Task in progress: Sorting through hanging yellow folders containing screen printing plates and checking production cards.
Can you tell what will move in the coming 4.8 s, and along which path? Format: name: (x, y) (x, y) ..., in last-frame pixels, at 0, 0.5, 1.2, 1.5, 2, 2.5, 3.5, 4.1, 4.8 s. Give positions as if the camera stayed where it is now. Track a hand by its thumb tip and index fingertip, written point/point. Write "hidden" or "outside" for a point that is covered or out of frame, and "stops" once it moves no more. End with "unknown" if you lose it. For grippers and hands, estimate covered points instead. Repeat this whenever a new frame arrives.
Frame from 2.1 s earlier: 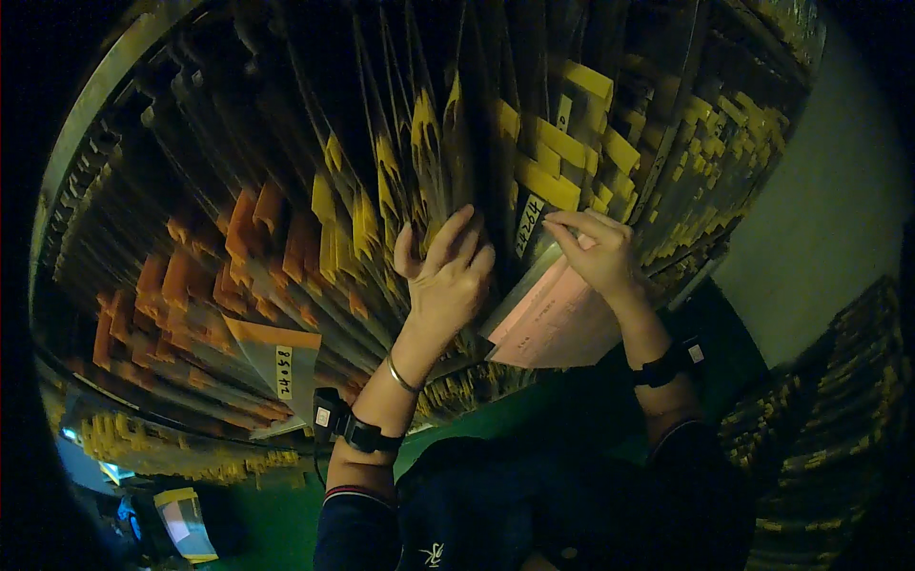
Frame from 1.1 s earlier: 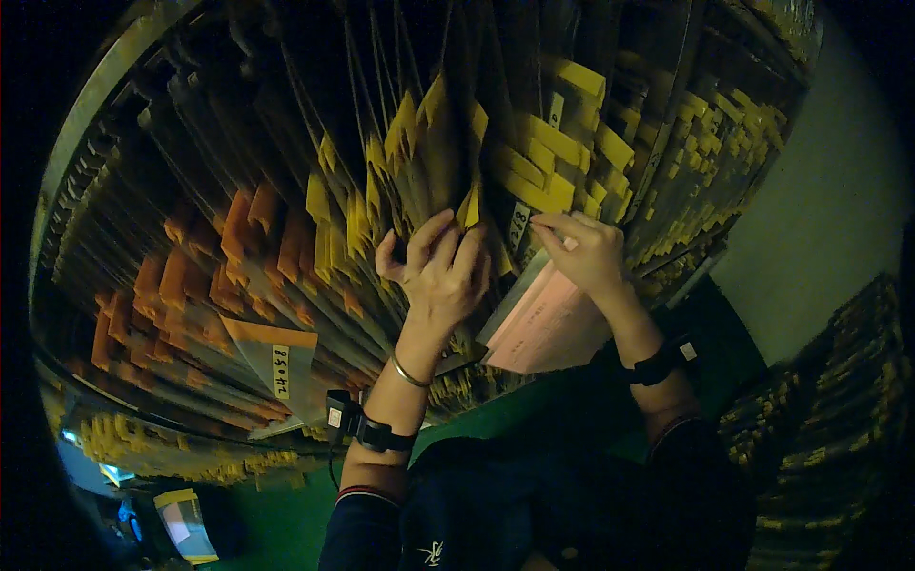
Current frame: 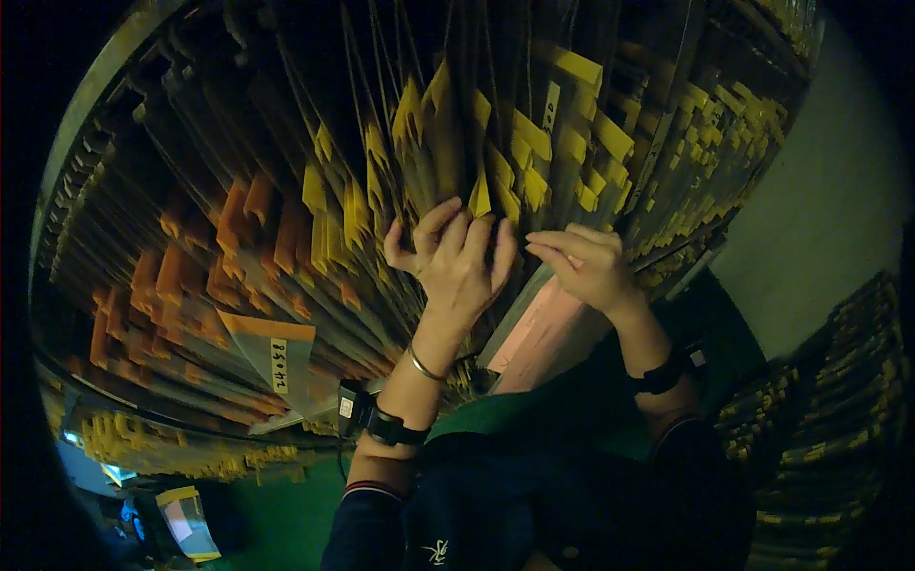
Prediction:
stack of pink production cards in plastic sleeves: (546, 337) (541, 349) (542, 337) (528, 352) (551, 395) (555, 372) (450, 246) (492, 367) (555, 443)
pink production card in plastic sleeve: hidden hidden hidden hidden hidden hidden (564, 327) (667, 366) (632, 499)
yellow-edged plate folder 24270: hidden (525, 253) (527, 254) (527, 258) (548, 304) (548, 304) hidden hidden (555, 304)
left hand: (501, 224)/(487, 225) (485, 229)/(484, 226) (495, 235)/(488, 223) (498, 234)/(497, 221) (460, 393)/(480, 319) (513, 405)/(516, 389) (413, 290)/(453, 258) (450, 333)/(464, 320) (565, 363)/(544, 367)
right hand: (539, 247)/(537, 234) (526, 264)/(524, 254) (538, 246)/(543, 231) (538, 256)/(546, 255) (643, 289)/(650, 286) (691, 252)/(692, 252) (701, 364)/(688, 356) (716, 427)/(720, 414) (702, 486)/(703, 468)

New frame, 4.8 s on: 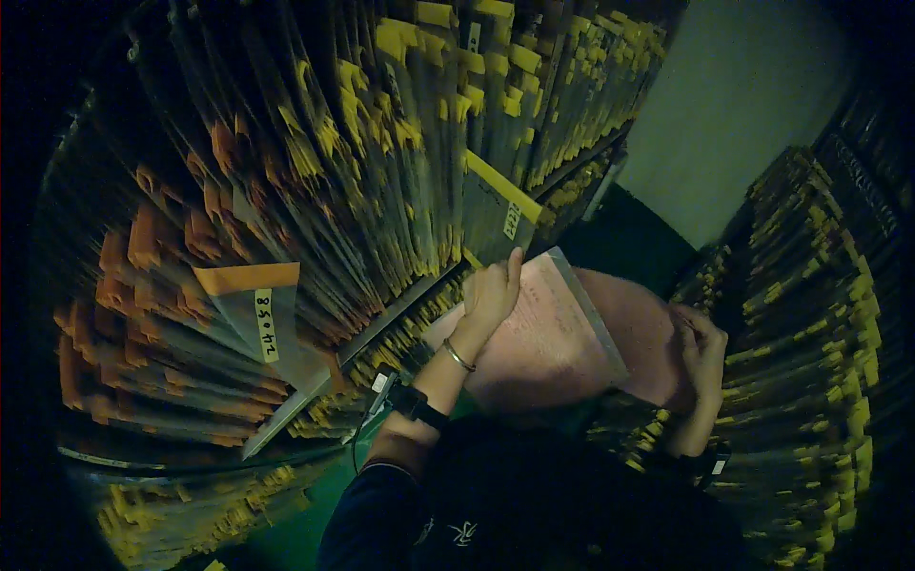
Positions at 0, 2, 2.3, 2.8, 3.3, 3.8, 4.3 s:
stack of pink production cards in plastic sleeves: (540, 335) (463, 366) (470, 363) (472, 366) (466, 339) (471, 303) (428, 332)
pink production card in plastic sleeve: (636, 335) (599, 325) (556, 318) (511, 261) (493, 241) stops
yellow-edged plate folder 24270: (497, 211) (484, 229) (481, 218) (495, 222) (469, 236) stops
left hand: (523, 257)/(504, 272) (469, 277)/(464, 276) (470, 276)/(467, 275) (483, 279)/(478, 277) (427, 259)/(421, 275) (339, 268)/(368, 278) (300, 325)/(339, 320)
right hand: (687, 321)/(679, 306) (692, 325)/(677, 307) (584, 346)/(584, 326) (524, 281)/(529, 262) (543, 299)/(556, 282) (542, 314)/(565, 274) (519, 324)/(538, 280)

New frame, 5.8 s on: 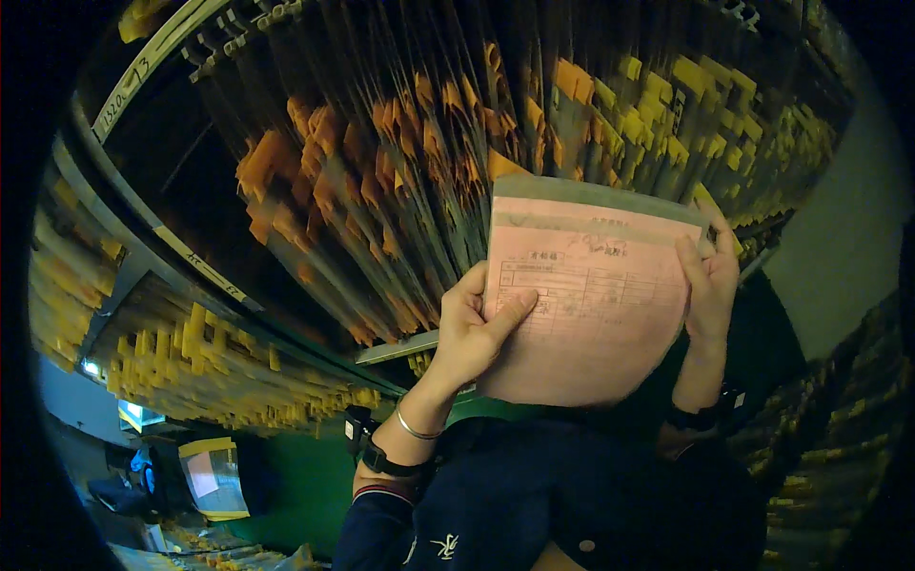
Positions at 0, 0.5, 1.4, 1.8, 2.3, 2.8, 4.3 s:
stack of pink production cards in plastic sleeves: (586, 293) (612, 329) (563, 305) (564, 264) (559, 260) (563, 263) (577, 265)
orange-edged plate folder 24058: (503, 166) (503, 166) (487, 186) hidden hidden hidden hidden
left hand: (533, 291)/(529, 270) (560, 388)/(568, 357) (505, 206)/(478, 203) (503, 201)/(520, 180) (493, 214)/(492, 181) (515, 181)/(483, 148) (527, 171)/(513, 159)
right hand: (683, 237)/(693, 204) (641, 190)/(622, 196) (523, 184)/(515, 175) (537, 168)/(535, 161) (549, 159)/(550, 153) (538, 169)/(554, 139) (557, 174)/(571, 129)

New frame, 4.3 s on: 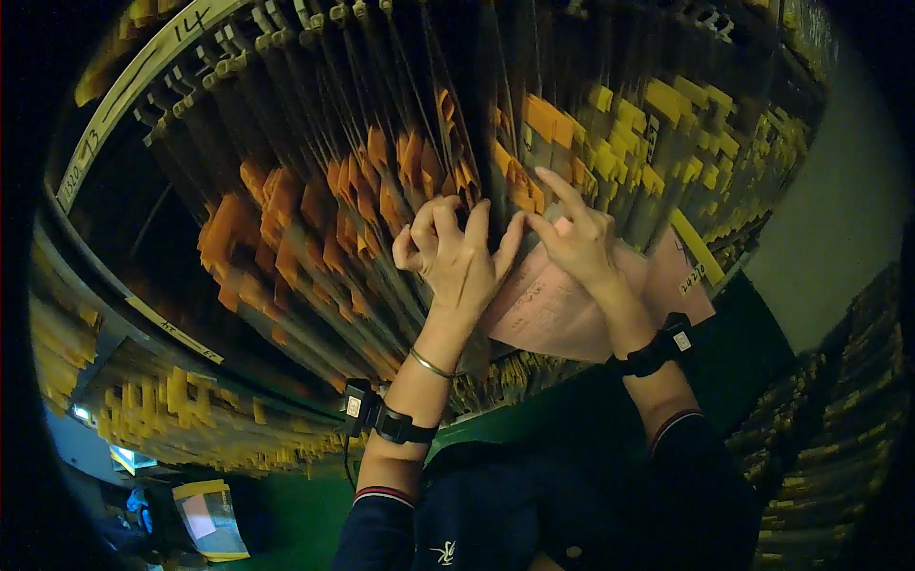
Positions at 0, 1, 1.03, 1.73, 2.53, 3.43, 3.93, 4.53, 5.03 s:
stack of pink production cards in plastic sleeves: (555, 311) (530, 330) (528, 330) (569, 377) (532, 382) (526, 293) (435, 391) (481, 455) (453, 442)
pink production card in plastic sleeve: hidden hidden hidden hidden hidden (564, 314) (725, 370) (626, 496) (607, 505)
orange-edged plate folder 24094: hidden (522, 187) (521, 186) (568, 275) hidden hidden (538, 287) (566, 308) (554, 315)
left hand: (498, 217)/(483, 206) (502, 224)/(490, 210) (503, 224)/(491, 210) (489, 319)/(495, 300) (473, 375)/(483, 355) (392, 280)/(448, 263) (372, 320)/(382, 328) (560, 389)/(546, 371) (539, 381)/(539, 375)
right hand: (530, 216)/(543, 169) (520, 210)/(526, 191) (519, 209)/(525, 194) (642, 266)/(644, 267) (673, 365)/(723, 314) (639, 437)/(645, 409) (783, 456)/(775, 449) (706, 518)/(704, 497) (699, 549)/(703, 523)

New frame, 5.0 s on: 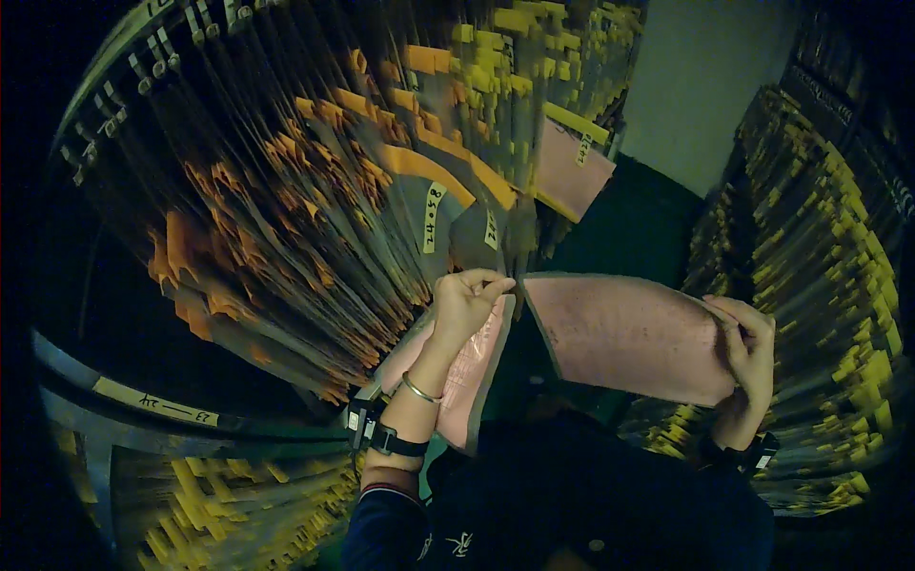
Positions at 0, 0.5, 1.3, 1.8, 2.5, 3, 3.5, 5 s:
stack of pink production cards in plastic sleeves: (465, 378) (459, 380) (467, 377) (471, 379) (461, 384) (456, 389) (462, 391) (566, 365)
pink production card in plastic sleeve: (572, 171) (572, 171) (572, 171) (572, 171) (572, 171) (572, 171) (572, 171) (668, 255)
pink production card in plastic sleeve: (629, 337) (625, 359) (574, 277) (545, 273) (545, 302) (485, 254) (494, 262) (551, 240)
yellow-edged plate folder 24270: (575, 154) (575, 154) (575, 154) (575, 154) (575, 154) (575, 154) (575, 154) (677, 221)
orange-edged plate folder 24094: (486, 226) (491, 235) (476, 224) (483, 228) (470, 230) (470, 231) (475, 237) (524, 216)
left hand: (506, 281)/(502, 278) (480, 277)/(472, 288) (488, 276)/(477, 291) (493, 278)/(484, 291) (474, 285)/(468, 298) (469, 285)/(457, 305) (470, 293)/(462, 311) (633, 313)/(628, 300)
right hand: (726, 319)/(712, 302) (736, 329)/(723, 309) (631, 306)/(649, 293) (602, 339)/(604, 309) (611, 344)/(609, 324) (499, 272)/(499, 248) (513, 259)/(542, 236) (686, 292)/(687, 285)

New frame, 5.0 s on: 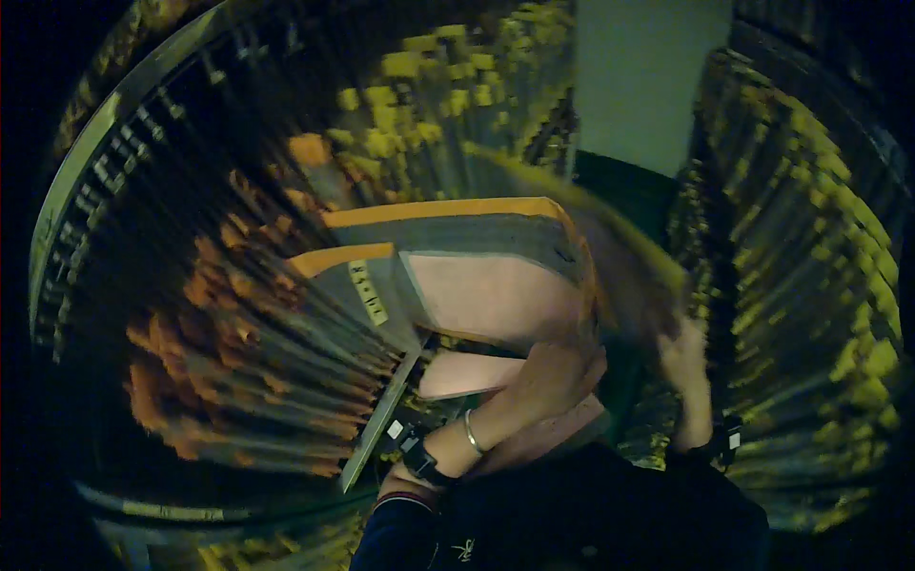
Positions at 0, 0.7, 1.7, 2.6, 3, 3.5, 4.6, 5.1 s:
stack of pink production cards in plastic sleeves: (529, 421) (632, 431) (553, 414) outside outside outside outside outside
pink production card in plastic sleeve: (629, 278) (705, 334) hidden hidden hidden hidden hidden hidden
pink production card in plastic sleeve: (493, 295) (611, 327) hidden outside hidden outside hidden hidden
yellow-edged plate folder 24270: (622, 257) (703, 312) hidden hidden hidden hidden hidden hidden
orange-edged plate folder 24094: (465, 271) (543, 295) (481, 365) outside hidden outside hidden hidden
left hand: (593, 356)/(587, 342) (696, 381)/(698, 379) (577, 339)/(574, 344) outside unknown
right hand: (653, 319)/(654, 308) (700, 352)/(690, 371) (580, 348)/(567, 350) outside outside outside outside unknown

